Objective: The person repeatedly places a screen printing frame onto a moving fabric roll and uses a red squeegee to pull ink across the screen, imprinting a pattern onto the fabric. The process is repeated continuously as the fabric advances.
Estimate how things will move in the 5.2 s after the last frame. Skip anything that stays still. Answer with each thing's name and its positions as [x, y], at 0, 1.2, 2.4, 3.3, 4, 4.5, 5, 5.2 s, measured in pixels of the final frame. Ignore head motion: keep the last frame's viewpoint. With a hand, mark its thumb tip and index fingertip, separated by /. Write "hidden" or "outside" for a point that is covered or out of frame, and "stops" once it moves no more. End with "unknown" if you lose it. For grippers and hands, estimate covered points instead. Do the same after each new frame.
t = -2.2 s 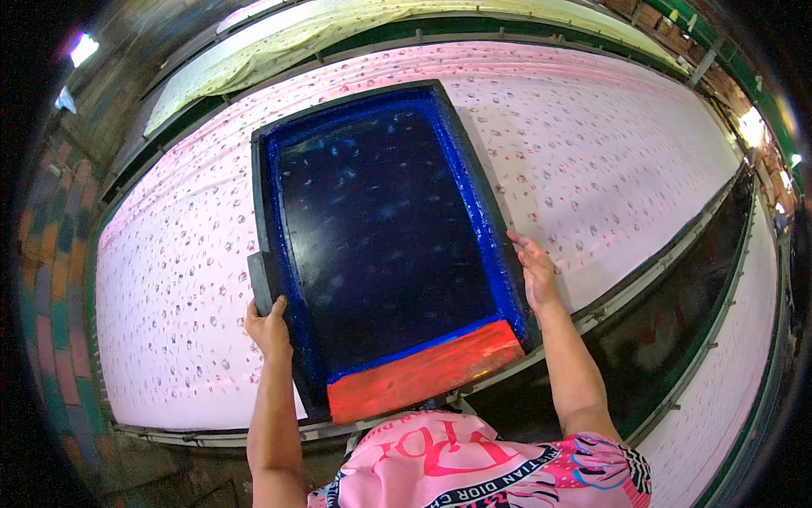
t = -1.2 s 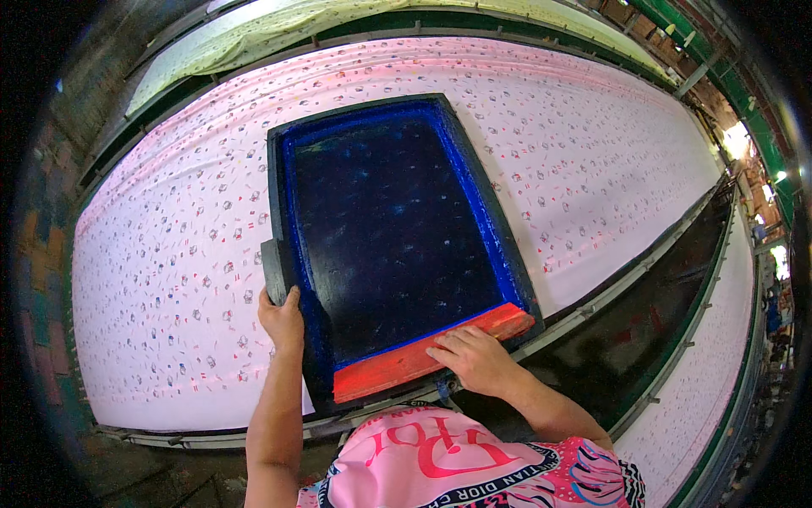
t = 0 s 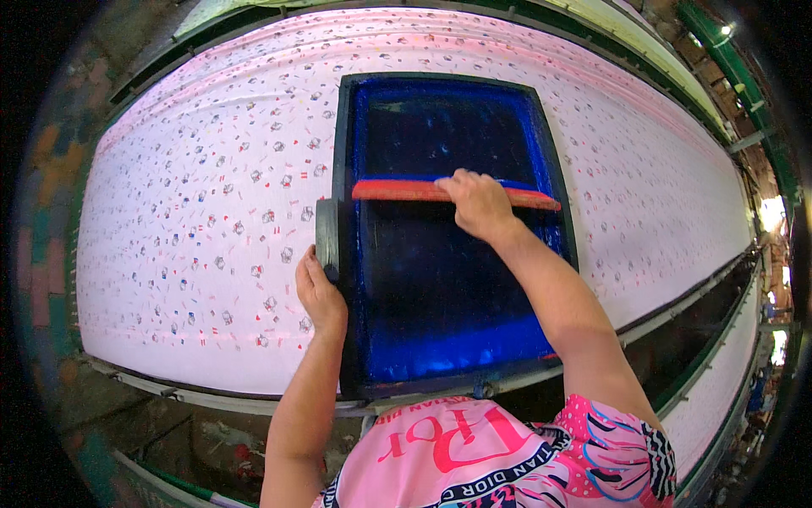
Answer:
screen printing frame with blue ink: [450, 222] [447, 217] [457, 224] [467, 225] [524, 213] [624, 209] [658, 214] [662, 212]
red squeegee: [457, 193] [454, 110] [481, 358] [472, 366] [514, 350] [619, 308] [660, 300] [664, 298]
left hand: [309, 257]/[314, 245] [309, 256]/[313, 265] [335, 233]/[310, 239] [318, 251]/[305, 255] [344, 235]/[337, 239] [528, 212]/[521, 211] [604, 225]/[596, 223] [611, 226]/[603, 224]
right hand: [460, 195]/[442, 185] [454, 114]/[440, 112] [461, 385]/[462, 355] [571, 277]/[570, 261] [621, 254]/[608, 230] [670, 237]/[662, 224] [693, 244]/[684, 235] [694, 245]/[687, 236]

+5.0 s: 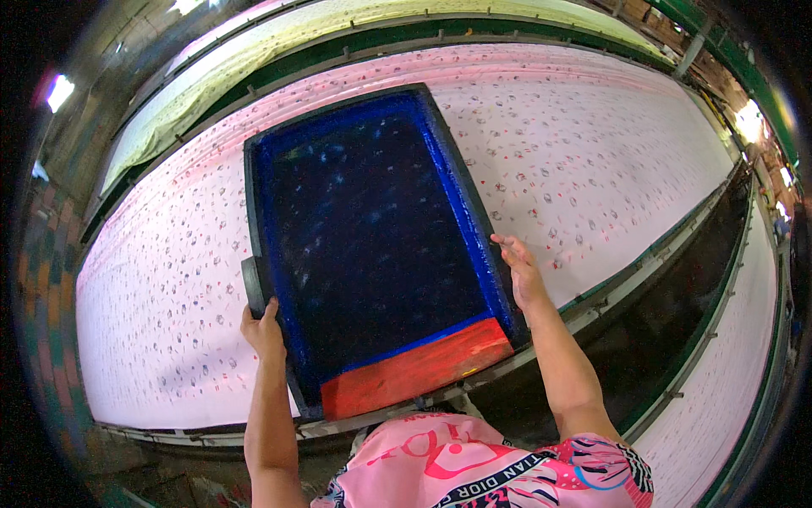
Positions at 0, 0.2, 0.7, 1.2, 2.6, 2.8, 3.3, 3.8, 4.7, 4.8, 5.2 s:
screen printing frame with blue ink: [372, 241] [389, 233] [400, 234] [404, 245] [397, 239] [394, 234] [387, 227] [398, 239] [404, 245] [408, 242] [392, 240]
red squeegee: [417, 370] [435, 363] [446, 359] [444, 351] [388, 215] [372, 170] [371, 131] [383, 167] [444, 350] [447, 357] [446, 360]
left hand: [271, 299]/[266, 299] [286, 295]/[279, 295] [298, 295]/[290, 295] [308, 293]/[296, 295] [287, 303]/[288, 297] [285, 308]/[286, 302] [285, 313]/[287, 307] [284, 305]/[285, 300] [311, 277]/[294, 287] [311, 277]/[295, 287] [293, 286]/[278, 297]
right hand: [500, 250]/[491, 238] [520, 245]/[510, 234] [505, 280]/[503, 254] [461, 361]/[446, 347] [391, 217]/[379, 214] [378, 172]/[364, 171] [378, 131]/[362, 131] [388, 170]/[378, 170] [440, 366]/[430, 346] [435, 379]/[431, 351] [499, 306]/[494, 291]

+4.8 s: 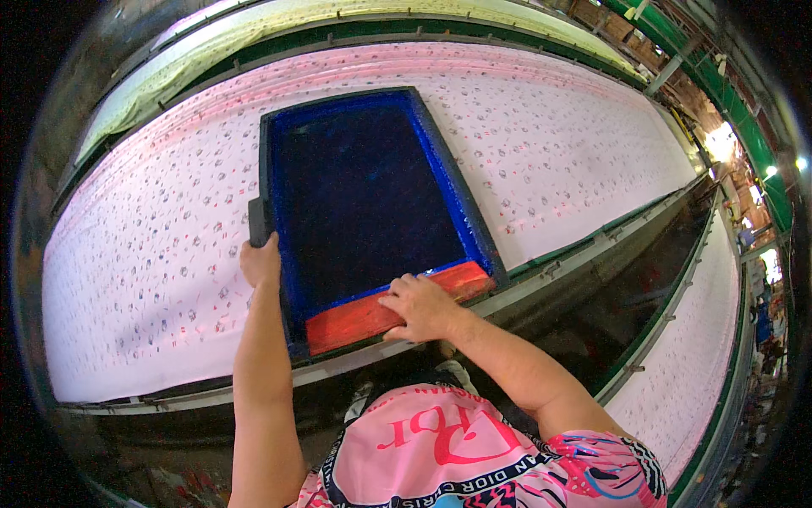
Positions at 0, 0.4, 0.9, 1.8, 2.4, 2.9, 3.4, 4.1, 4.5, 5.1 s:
screen printing frame with blue ink: [365, 207] [350, 209] [365, 203] [452, 163] [543, 156] [555, 158] [541, 168] [555, 164] [556, 166] [551, 160]
red squeegee: [401, 307] [399, 308] [401, 310] [500, 250] [591, 225] [601, 224] [604, 220] [598, 214] [601, 221] [551, 141]
left hand: [272, 234]/[255, 246] [254, 244]/[238, 256] [260, 248]/[250, 258] [326, 197]/[319, 198] [492, 177]/[483, 175] [516, 177]/[509, 175] [512, 178]/[500, 180] [509, 155]/[496, 144] [507, 151]/[491, 144] [497, 153]/[485, 147]
right hand: [389, 332]/[385, 303] [450, 260]/[446, 246] [464, 238]/[475, 224] [532, 187]/[536, 183] [597, 189]/[597, 186] [604, 192]/[604, 189] [613, 206]/[608, 192] [603, 219]/[593, 214] [604, 224]/[594, 216] [553, 144]/[543, 139]

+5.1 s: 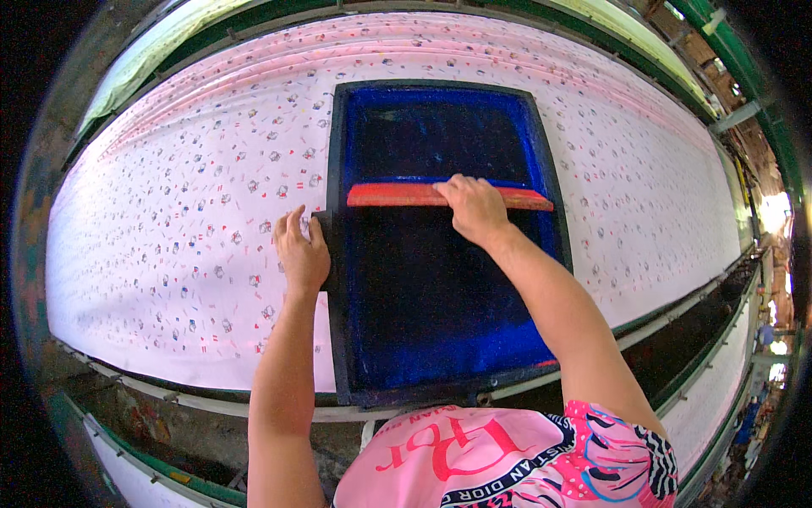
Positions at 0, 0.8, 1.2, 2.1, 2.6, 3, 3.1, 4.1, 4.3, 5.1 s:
screen printing frame with blue ink: [444, 229] [441, 207] [447, 220] [454, 240] [442, 221] [457, 228] [457, 227] [532, 214] [585, 208] [649, 215]
red squeegee: [450, 196] [447, 98] [453, 131] [472, 354] [473, 372] [455, 365] [456, 366] [527, 348] [578, 324] [653, 305]
left hand: [313, 219]/[301, 207] [308, 229]/[300, 216] [308, 223]/[300, 212] [342, 244]/[316, 236] [319, 249]/[299, 256] [314, 255]/[294, 262] [312, 258]/[292, 264] [368, 239]/[360, 239] [453, 218]/[443, 217] [609, 233]/[600, 232]
right hand: [458, 199]/[441, 188] [454, 101]/[437, 96] [456, 136]/[445, 133] [465, 362]/[457, 346] [501, 372]/[497, 352] [549, 307]/[565, 284] [545, 305]/[561, 284] [610, 271]/[617, 259] [640, 259]/[644, 249] [674, 263]/[675, 257]

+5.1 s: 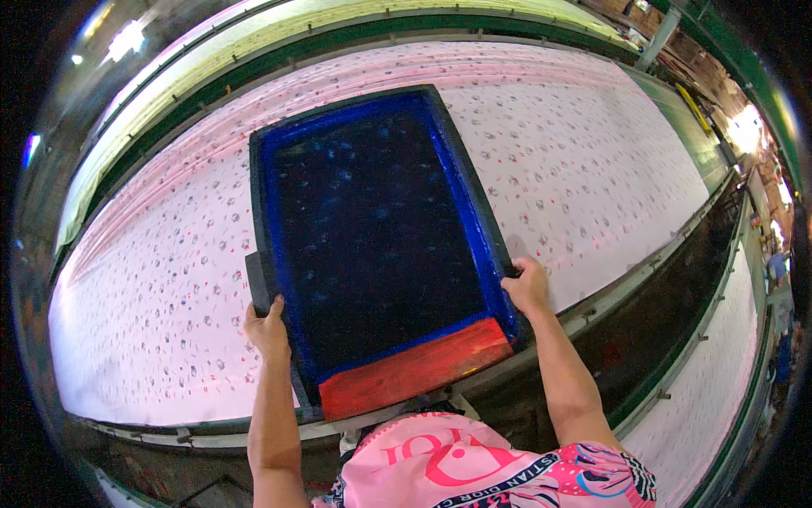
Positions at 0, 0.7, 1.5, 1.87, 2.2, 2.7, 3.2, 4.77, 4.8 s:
screen printing frame with blue ink: [374, 239] [388, 242] [388, 251] [387, 257] [379, 253] [378, 239] [374, 230] [391, 254] [393, 256]
red squeegee: [416, 370] [427, 366] [432, 354] [439, 358] [423, 341] [370, 197] [357, 132] [426, 350] [428, 350]
left hand: [278, 298]/[271, 299] [293, 296]/[282, 298] [293, 254]/[285, 246] [295, 251]/[286, 243] [288, 248]/[277, 245] [269, 259]/[262, 254] [266, 263]/[260, 259] [283, 271]/[273, 273] [288, 274]/[278, 275]
right hand: [502, 280]/[509, 268] [509, 282]/[516, 265] [444, 363]/[426, 348] [442, 363]/[424, 354] [423, 343]/[405, 332] [376, 198]/[362, 194] [365, 134]/[352, 133] [429, 350]/[415, 345] [430, 354]/[417, 349]

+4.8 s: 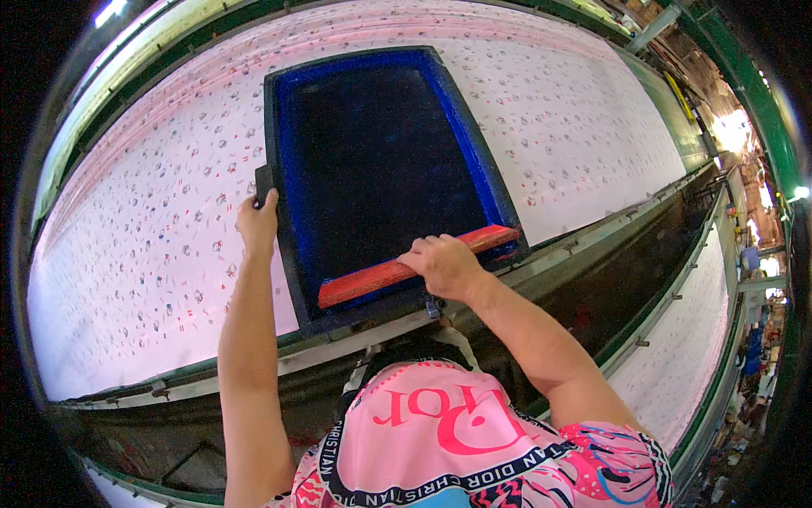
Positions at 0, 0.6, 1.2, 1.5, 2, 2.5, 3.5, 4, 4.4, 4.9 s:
screen printing frame with blue ink: [383, 175] [365, 168] [387, 158] [390, 156] [460, 130] [557, 123] [581, 128] [566, 137] [572, 137] [580, 135]
red squeegee: [420, 264] [430, 273] [426, 278] [429, 276] [508, 232] [598, 202] [616, 202] [620, 199] [615, 201] [617, 192]
left hand: [276, 190]/[263, 195] [262, 208]/[244, 221] [262, 218]/[251, 229] [263, 215]/[254, 223] [317, 168]/[311, 179] [488, 139]/[481, 138] [541, 144]/[534, 143] [535, 145]/[522, 145] [527, 123]/[512, 110] [534, 119]/[518, 107]
right hand: [423, 266]/[409, 261] [484, 253]/[480, 234] [485, 208]/[496, 190] [490, 200]/[499, 192] [544, 159]/[549, 154] [607, 159]/[609, 157] [624, 169]/[625, 164] [631, 209]/[625, 197] [629, 209]/[621, 200] [623, 197]/[613, 190]

